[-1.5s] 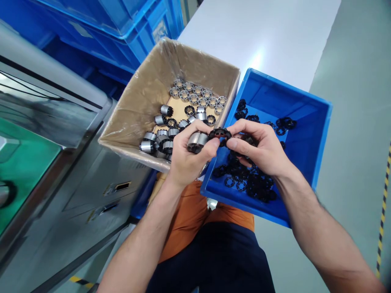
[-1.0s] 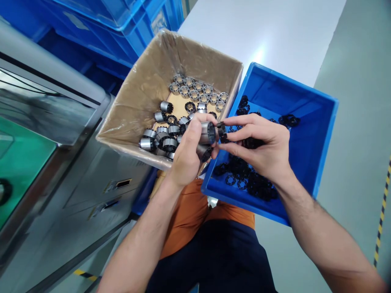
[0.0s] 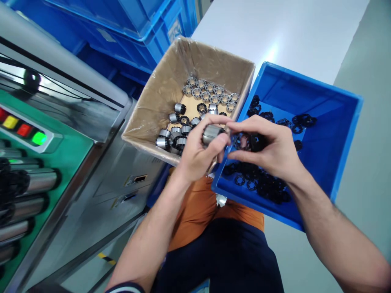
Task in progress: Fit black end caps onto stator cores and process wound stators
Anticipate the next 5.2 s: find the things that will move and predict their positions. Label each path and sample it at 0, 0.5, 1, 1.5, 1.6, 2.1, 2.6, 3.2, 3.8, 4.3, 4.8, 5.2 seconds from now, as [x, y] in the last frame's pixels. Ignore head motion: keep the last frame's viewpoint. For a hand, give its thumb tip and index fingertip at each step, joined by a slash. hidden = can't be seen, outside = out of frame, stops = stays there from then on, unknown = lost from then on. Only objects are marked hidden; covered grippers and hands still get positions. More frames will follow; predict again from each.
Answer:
steel stator core: [214, 144] [212, 135] [210, 126] [219, 139] [219, 139] [221, 143] [214, 140] [219, 133] [221, 138] [182, 122] hidden hidden
handful of black end caps: [254, 142] [249, 139] [256, 140] [248, 141] [248, 141] [257, 134] [251, 148] hidden hidden hidden hidden hidden
black plastic end cap: hidden hidden [233, 133] [228, 139] [228, 139] [228, 142] [209, 145] hidden hidden hidden hidden hidden
black plastic end cap: hidden hidden hidden hidden hidden hidden [237, 129] [228, 134] [227, 141] hidden hidden hidden
left hand: [227, 129]/[225, 125] [188, 117]/[179, 103] [221, 113]/[215, 115] [218, 118]/[236, 117] [221, 120]/[237, 116] [227, 120]/[227, 132] [237, 132]/[229, 138] [216, 114]/[226, 125] [227, 123]/[236, 129] [196, 125]/[190, 110] [228, 102]/[231, 100] [230, 94]/[235, 90]
right hand: [223, 156]/[226, 130] [238, 123]/[246, 131] [230, 148]/[235, 141] [223, 155]/[225, 129] [222, 154]/[224, 130] [225, 149]/[231, 114] [238, 135]/[235, 115] [221, 152]/[230, 128] [221, 154]/[226, 139] [237, 138]/[242, 122] [232, 143]/[237, 132] [239, 140]/[239, 126]

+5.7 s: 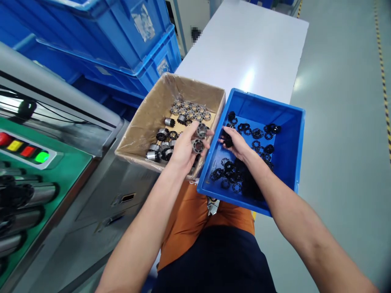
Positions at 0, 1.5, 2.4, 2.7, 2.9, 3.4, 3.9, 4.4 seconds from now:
steel stator core: [202, 130] [197, 143] [206, 144] [191, 137] [198, 143] [195, 143] [197, 137] [194, 136]
steel stator core: [197, 146] hidden [205, 157] hidden hidden hidden hidden hidden
black plastic end cap: hidden [211, 136] [211, 144] [195, 133] [194, 147] [191, 147] [192, 140] [188, 138]
left hand: [197, 115]/[202, 125] [223, 144]/[207, 143] [208, 140]/[216, 124] [186, 121]/[202, 133] [216, 137]/[209, 140] [214, 138]/[209, 148] [213, 139]/[209, 134] [210, 138]/[204, 134]
right hand: [219, 128]/[223, 128] [212, 134]/[209, 129] [215, 138]/[206, 137] [210, 137]/[223, 129] [210, 143]/[222, 132] [211, 141]/[214, 135] [212, 133]/[217, 131] [206, 148]/[212, 144]

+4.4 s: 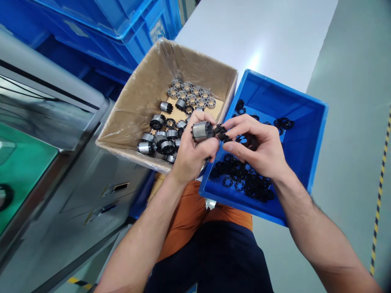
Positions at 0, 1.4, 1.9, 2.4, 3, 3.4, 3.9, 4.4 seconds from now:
steel stator core: [201, 131] [155, 124] hidden hidden hidden hidden hidden hidden
steel stator core: hidden hidden [191, 130] [202, 140] [205, 142] [203, 141] [208, 143] [205, 130]
handful of black end caps: [247, 141] [248, 140] [241, 147] [241, 139] [235, 145] [236, 145] [240, 145] [247, 158]
left hand: [225, 136]/[213, 128] [173, 129]/[152, 106] [192, 109]/[190, 119] [195, 110]/[212, 138] [203, 122]/[218, 120] [203, 122]/[218, 123] [209, 123]/[223, 131] [206, 115]/[211, 113]
right hand: [218, 149]/[224, 143] [226, 128]/[228, 122] [232, 138]/[229, 130] [215, 148]/[216, 131] [205, 156]/[213, 134] [209, 155]/[211, 136] [210, 158]/[212, 136] [227, 135]/[236, 125]

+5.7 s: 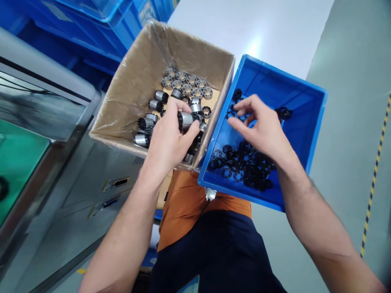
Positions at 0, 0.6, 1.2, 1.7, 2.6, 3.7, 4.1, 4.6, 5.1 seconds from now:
steel stator core: hidden hidden [207, 101] [199, 128] [205, 130] [206, 133] [194, 127] [194, 135] [201, 122]
handful of black end caps: hidden [235, 145] [252, 127] [236, 118] [235, 130] [238, 132] [250, 123] [245, 127] [243, 125]
black plastic end cap: hidden hidden hidden [220, 116] [211, 130] [213, 133] hidden hidden hidden
black plastic end cap: hidden hidden hidden hidden hidden hidden [224, 121] [217, 126] [213, 118]
left hand: [205, 124]/[196, 115] [210, 98]/[209, 93] [216, 86]/[206, 90] [225, 121]/[212, 125] [203, 106]/[217, 115] [204, 113]/[217, 116] [219, 117]/[209, 124] [217, 125]/[208, 131] [195, 101]/[210, 119]
right hand: [227, 124]/[231, 114] [228, 150]/[230, 139] [239, 124]/[243, 122] [212, 115]/[221, 110] [215, 125]/[210, 124] [220, 128]/[211, 128] [226, 119]/[224, 110] [223, 119]/[224, 125] [214, 132]/[219, 119]

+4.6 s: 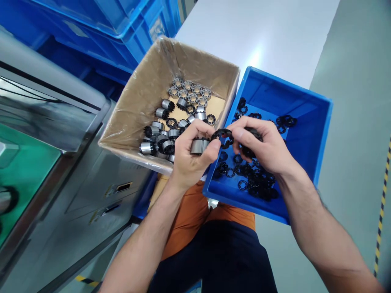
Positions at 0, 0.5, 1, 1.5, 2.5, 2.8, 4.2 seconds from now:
steel stator core: [199, 146] [206, 134] [209, 136] [179, 133] hidden hidden hidden
steel stator core: hidden hidden hidden hidden [207, 80] [198, 103] [203, 130]
steel stator core: hidden hidden hidden hidden [205, 94] [195, 126] hidden
handful of black end caps: [251, 140] [249, 138] [245, 144] [259, 127] [264, 118] [258, 128] [246, 134]
black plastic end cap: [222, 138] [218, 131] [217, 137] [172, 133] hidden hidden hidden
black plastic end cap: hidden hidden hidden hidden [246, 115] [236, 128] [208, 129]
left hand: [223, 137]/[213, 142] [202, 114]/[215, 130] [205, 120]/[221, 131] [202, 140]/[191, 130] [206, 94]/[206, 88] [194, 80]/[207, 103] [187, 96]/[213, 122]
right hand: [229, 133]/[229, 137] [220, 145]/[225, 132] [217, 151]/[215, 137] [239, 115]/[238, 117] [244, 132]/[238, 102] [228, 152]/[228, 118] [219, 143]/[217, 118]

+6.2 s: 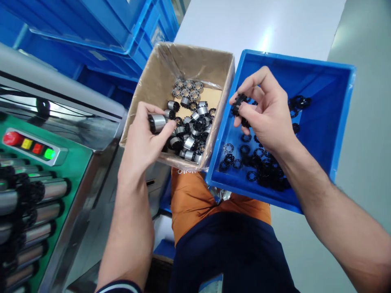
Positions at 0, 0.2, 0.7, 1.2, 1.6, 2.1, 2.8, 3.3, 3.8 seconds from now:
steel stator core: hidden hidden [194, 119] [200, 127] [200, 127] [204, 130] [200, 122] [204, 124] [206, 128]
handful of black end caps: [244, 112] [239, 124] [242, 131] [238, 126] [235, 132] [233, 134] hidden hidden hidden
black plastic end cap: [237, 107] [226, 111] [211, 121] [207, 122] [207, 126] [210, 130] hidden hidden hidden
right hand: [226, 100]/[234, 93] [219, 110]/[222, 101] [210, 139]/[207, 111] [205, 134]/[210, 112] [205, 137]/[204, 123] [208, 146]/[205, 129] [214, 122]/[210, 114] [211, 134]/[202, 115] [210, 141]/[205, 121]

